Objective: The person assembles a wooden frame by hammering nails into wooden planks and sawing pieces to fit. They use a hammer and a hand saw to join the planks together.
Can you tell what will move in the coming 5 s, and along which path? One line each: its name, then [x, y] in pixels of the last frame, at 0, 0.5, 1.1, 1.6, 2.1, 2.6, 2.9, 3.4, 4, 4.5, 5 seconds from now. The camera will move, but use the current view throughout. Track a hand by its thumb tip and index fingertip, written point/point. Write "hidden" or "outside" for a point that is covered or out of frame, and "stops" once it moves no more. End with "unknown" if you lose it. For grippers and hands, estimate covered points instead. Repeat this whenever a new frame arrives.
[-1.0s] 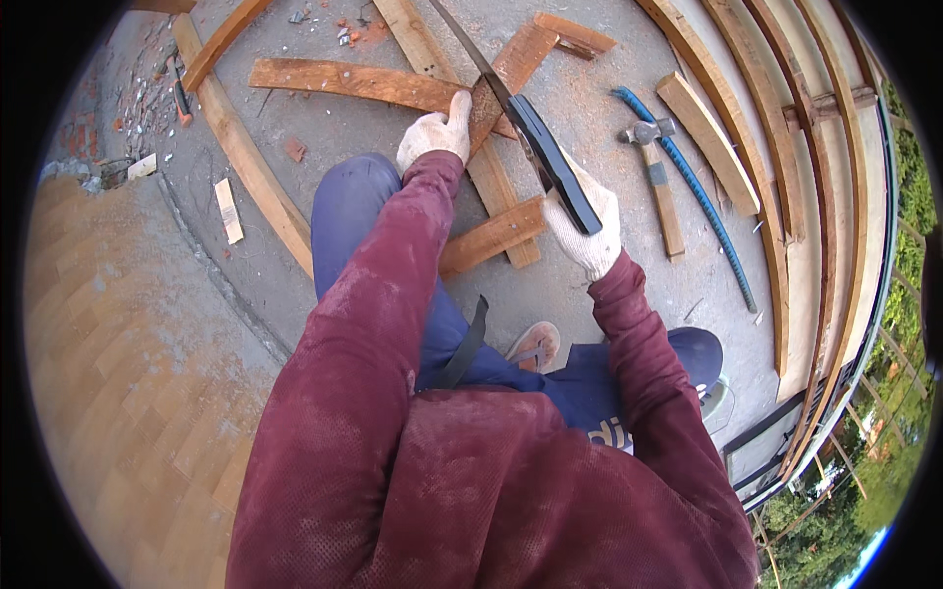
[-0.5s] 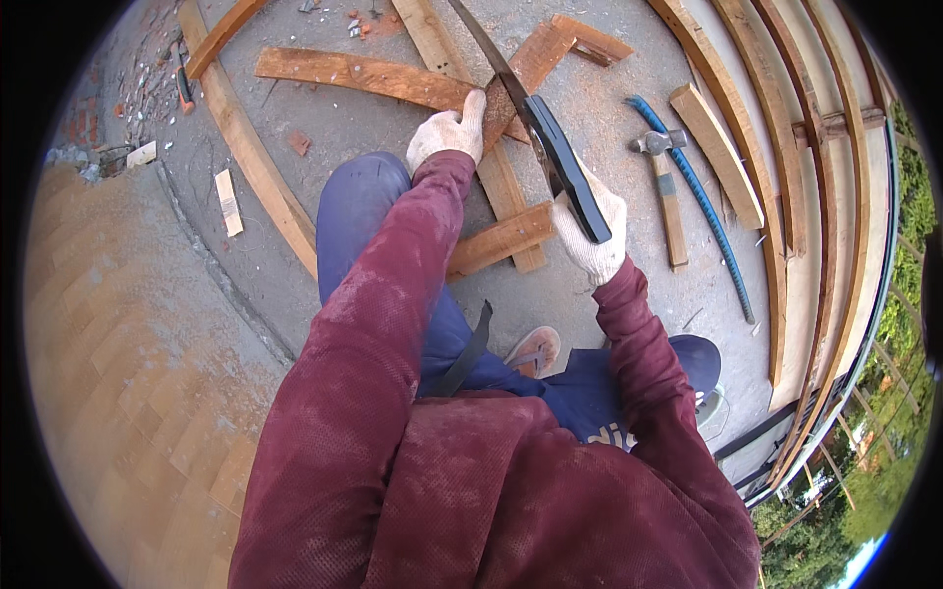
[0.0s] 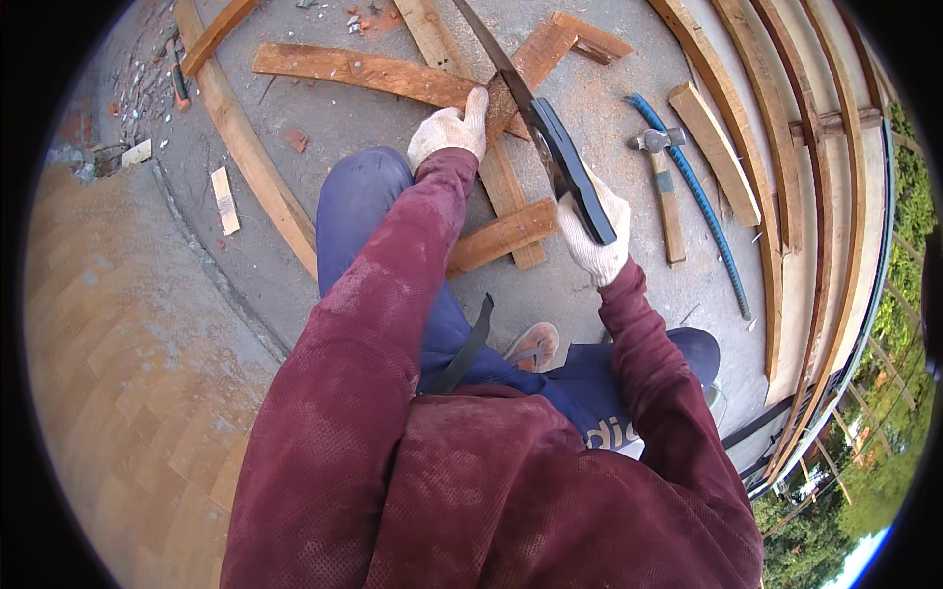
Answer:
hand saw with black handle: [532, 109] [560, 173] [537, 114] [562, 182] [585, 247] [596, 278] [526, 107] [531, 109] [528, 100] [536, 108] [544, 148]
right hand: [563, 212]/[566, 176] [601, 265]/[597, 229] [568, 211]/[571, 191] [601, 278]/[599, 236] [611, 330]/[613, 291] [627, 381]/[626, 341] [550, 206]/[560, 166] [555, 201]/[562, 176] [546, 182]/[554, 143] [558, 202]/[565, 177] [573, 245]/[575, 209]

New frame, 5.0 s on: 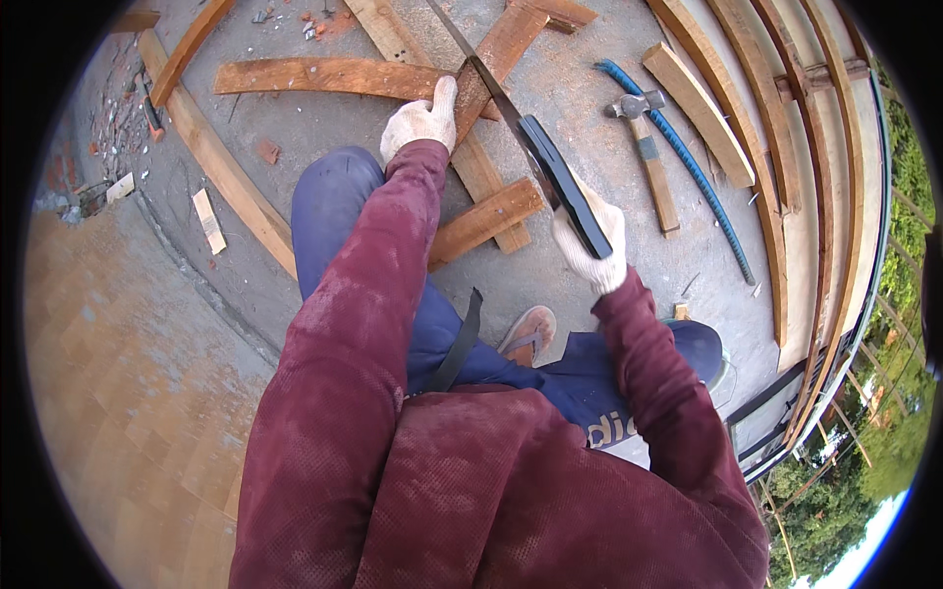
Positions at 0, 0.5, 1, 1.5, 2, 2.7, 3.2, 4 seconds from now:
hand saw with black handle: [519, 125] [546, 185] [577, 245] [576, 239] [557, 202] [567, 222] [571, 232] [497, 83]
right hand: [559, 224]/[557, 186] [586, 279]/[587, 236] [618, 341]/[618, 299] [614, 339]/[615, 296] [605, 306]/[600, 259] [603, 306]/[602, 265] [611, 328]/[608, 284] [540, 173]/[542, 157]

